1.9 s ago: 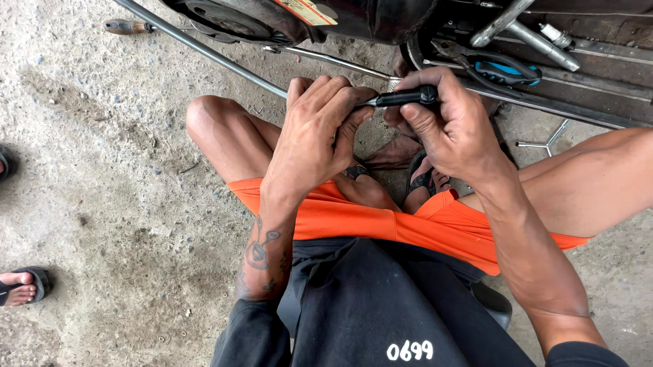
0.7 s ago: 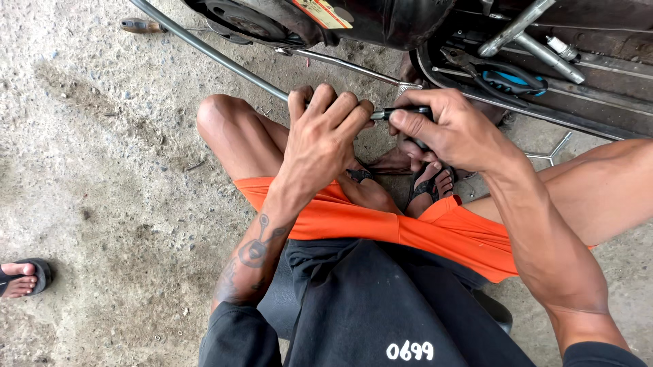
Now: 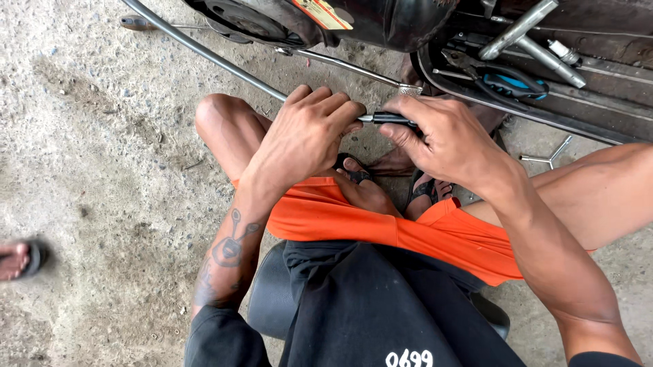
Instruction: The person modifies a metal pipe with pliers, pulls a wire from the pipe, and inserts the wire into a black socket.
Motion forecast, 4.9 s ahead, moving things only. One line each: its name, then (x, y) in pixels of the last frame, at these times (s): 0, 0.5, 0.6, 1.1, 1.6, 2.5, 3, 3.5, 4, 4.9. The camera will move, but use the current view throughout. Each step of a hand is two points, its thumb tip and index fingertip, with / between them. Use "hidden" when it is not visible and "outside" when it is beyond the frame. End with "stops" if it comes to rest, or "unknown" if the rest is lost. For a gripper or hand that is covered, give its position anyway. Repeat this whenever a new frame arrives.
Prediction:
long gray metal pipe: (229, 66) (235, 68) (237, 67) (228, 66) (220, 53) (230, 62) (241, 62) (247, 52) (251, 63) (245, 77)
black elbow socket: (396, 119) (416, 143) (424, 138) (407, 117) (464, 120) (381, 150) (389, 162) (383, 173) (370, 173) (405, 151)
left hand: (359, 124)/(351, 120) (367, 126)/(371, 118) (372, 125)/(378, 115) (362, 117)/(371, 106) (373, 121)/(383, 98) (361, 141)/(356, 129) (368, 160)/(356, 131) (371, 168)/(357, 139) (363, 160)/(364, 118) (363, 137)/(364, 111)
right hand: (384, 123)/(381, 114) (395, 119)/(392, 148) (402, 114)/(401, 143) (406, 114)/(382, 100) (477, 124)/(468, 108) (378, 126)/(370, 127) (373, 136)/(356, 151) (355, 150)/(371, 177) (362, 133)/(357, 169) (375, 140)/(385, 129)

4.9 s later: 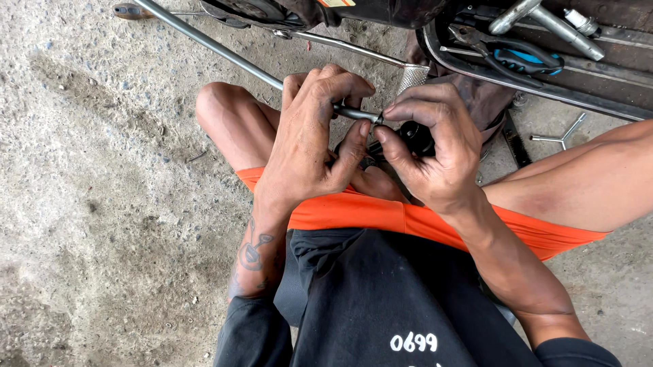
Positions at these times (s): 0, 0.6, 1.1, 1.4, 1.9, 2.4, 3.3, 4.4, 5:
long gray metal pipe: (240, 61) (240, 44) (230, 44) (235, 42) (238, 31) (257, 27) (270, 41) (277, 46) (274, 67)
black elbow socket: (413, 136) (414, 149) (588, 67) (607, 65) (596, 67) (585, 69) stops
black-handled pliers: (492, 47) (492, 47) (492, 47) (492, 47) (501, 44) (481, 96) (417, 142) (417, 143) (407, 152)
left hand: (367, 123)/(368, 94) (379, 117)/(385, 105) (366, 99)/(362, 98) (357, 94)/(364, 92) (377, 76)/(369, 73) (350, 91)/(387, 78) (335, 105)/(375, 94) (372, 117)/(374, 105) (360, 122)/(378, 117)
right hand: (381, 125)/(391, 113) (384, 128)/(390, 126) (581, 60)/(569, 52) (602, 61)/(593, 46) (489, 75)/(528, 36) (470, 130)/(460, 137) (429, 161)/(427, 187) (442, 154)/(412, 171) (428, 159)/(412, 181)

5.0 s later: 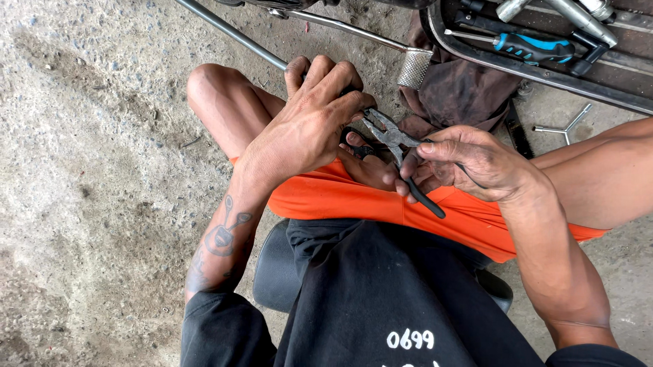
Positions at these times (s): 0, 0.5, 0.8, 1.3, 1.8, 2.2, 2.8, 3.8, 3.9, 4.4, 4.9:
long gray metal pipe: (261, 52) (261, 53) (270, 66) (242, 54) (242, 55) (220, 54) (210, 51) (237, 69) (240, 70) (250, 71) (231, 52)
black-handled pliers: (400, 145) (397, 151) (387, 157) (389, 170) (381, 168) (398, 183) (428, 184) (429, 203) (426, 201) (401, 182) (391, 172)
short black wire: hidden hidden hidden (353, 137) (344, 135) (344, 138) (369, 128) (363, 157) (361, 156) (351, 147) (344, 140)
left hand: (353, 112)/(371, 107) (345, 114)/(377, 113) (242, 58)/(279, 30) (235, 33)/(281, 66) (241, 34)/(284, 74) (214, 31)/(259, 67) (203, 34)/(255, 70) (197, 29)/(248, 67) (200, 28)/(251, 69) (218, 28)/(268, 70) (233, 22)/(271, 70)
right hand: (423, 152)/(405, 175) (414, 161)/(413, 189) (397, 166)/(400, 195) (399, 184)/(380, 199) (387, 178)/(379, 202) (415, 194)/(411, 221) (441, 196)/(435, 225) (443, 215)/(442, 246) (439, 213)/(436, 243) (415, 191)/(413, 225) (406, 182)/(402, 218)

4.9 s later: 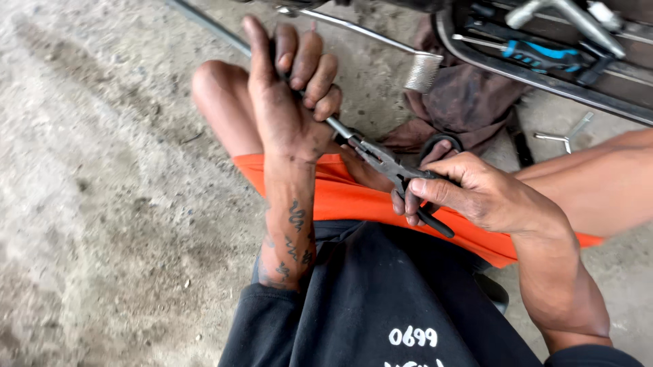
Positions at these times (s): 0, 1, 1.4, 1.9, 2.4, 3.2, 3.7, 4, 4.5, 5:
long gray metal pipe: (245, 50) (300, 3) (342, 10) outside outside outside outside (298, 13) (289, 4) (289, 4)
black elbow socket: (597, 67) (597, 67) (597, 67) (628, 64) (553, 42) (453, 65) (456, 66) (518, 58) (525, 27) outside
black-handled pliers: (400, 175) (469, 125) (495, 21) (499, 21) (499, 21) (499, 21) (499, 21) (499, 21) (499, 21) (567, 41)
short black wire: (353, 142) (354, 53) (378, 58) (391, 50) (393, 54) (382, 60) (384, 59) (370, 58) (443, 95) (455, 70)
left hand: (248, 20)/(284, 70) (334, 34)/(364, 36) (365, 44)/(387, 40) (380, 42)/(396, 43) (377, 39)/(398, 48) (371, 44)/(386, 51) (376, 45)/(385, 53) (346, 47)/(367, 53) (435, 75)/(451, 84) (451, 49)/(466, 59)
right hand: (415, 186)/(409, 221) (453, 141)/(469, 153) (478, 49)/(494, 34) (642, 42)/outside (549, 48)/(568, 19) (451, 72)/(459, 51) (439, 75)/(443, 51) (494, 74)/(498, 51) (469, 47)/(510, 14) (559, 73)/(600, 45)

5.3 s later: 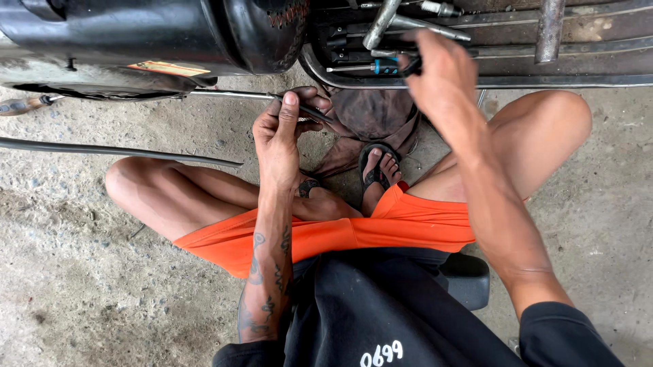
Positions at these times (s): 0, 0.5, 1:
black elbow socket: (338, 43) (333, 51) (365, 121)
short black wire: (308, 110) (288, 117) (304, 113)
left hand: (290, 95)/(316, 94) (278, 105)/(298, 98) (333, 105)/(342, 98)
right hand: (402, 57)/(408, 39) (349, 63)/(344, 43) (341, 115)/(343, 105)

